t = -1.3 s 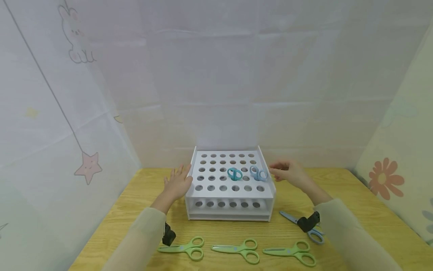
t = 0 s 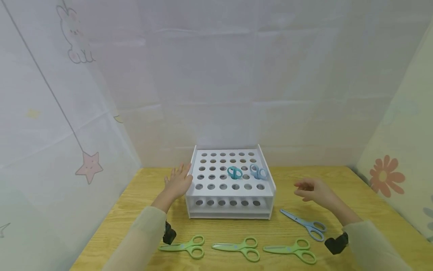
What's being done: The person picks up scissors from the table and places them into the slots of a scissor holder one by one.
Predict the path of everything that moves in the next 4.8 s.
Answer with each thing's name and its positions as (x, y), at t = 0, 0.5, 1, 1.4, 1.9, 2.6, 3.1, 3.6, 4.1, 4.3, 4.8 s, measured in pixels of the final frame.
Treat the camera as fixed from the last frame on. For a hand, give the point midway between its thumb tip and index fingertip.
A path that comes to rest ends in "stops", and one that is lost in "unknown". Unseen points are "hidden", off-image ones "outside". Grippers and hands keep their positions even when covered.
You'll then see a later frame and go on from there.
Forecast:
right hand: (300, 189) (306, 198) (310, 210) (311, 217) (313, 226) (314, 228) (314, 228) (313, 230) (312, 229) stops

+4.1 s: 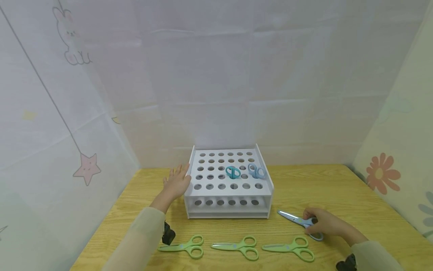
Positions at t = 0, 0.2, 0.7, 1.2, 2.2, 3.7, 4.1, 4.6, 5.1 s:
light blue scissors: (302, 222) (302, 221) (302, 220) (303, 210) (303, 179) (279, 156) (266, 153) (256, 152) (247, 151)
right hand: (310, 227) (311, 227) (311, 224) (312, 215) (312, 183) (287, 157) (276, 153) (266, 151) (258, 147)

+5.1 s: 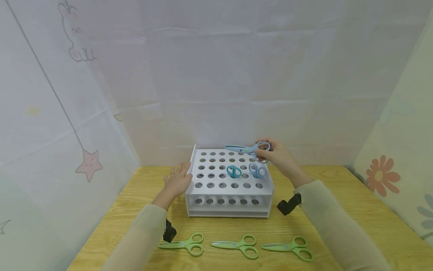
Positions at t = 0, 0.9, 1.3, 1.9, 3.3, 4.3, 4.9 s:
light blue scissors: (248, 151) (236, 151) (233, 152) (228, 157) (221, 164) (216, 166) (214, 167)
right hand: (259, 147) (248, 146) (242, 147) (237, 152) (228, 159) (222, 161) (220, 163)

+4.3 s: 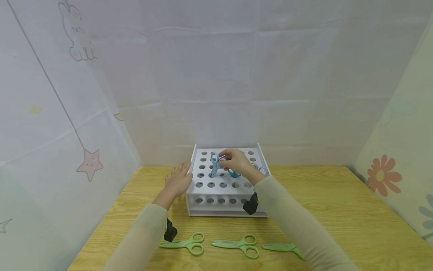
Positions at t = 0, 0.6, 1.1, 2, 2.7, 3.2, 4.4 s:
right hand: (223, 160) (220, 163) (218, 166) (222, 167) (237, 164) (250, 163) (285, 179)

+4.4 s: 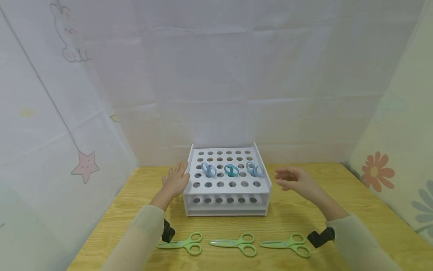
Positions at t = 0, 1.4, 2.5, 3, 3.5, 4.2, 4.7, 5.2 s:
light green scissors: (286, 244) (286, 244) (286, 244) (288, 244) (288, 245) (287, 243) (286, 239) (285, 234)
right hand: (281, 178) (292, 218) (298, 241) (299, 240) (299, 240) (300, 238) (300, 234) (299, 228)

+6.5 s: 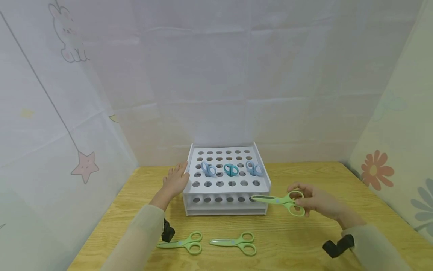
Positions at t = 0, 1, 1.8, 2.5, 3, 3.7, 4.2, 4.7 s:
light green scissors: (280, 201) (276, 173) (276, 167) (271, 166) (267, 168) (263, 169) (260, 172) (258, 175)
right hand: (298, 199) (290, 166) (285, 155) (279, 156) (273, 158) (268, 159) (264, 162) (262, 168)

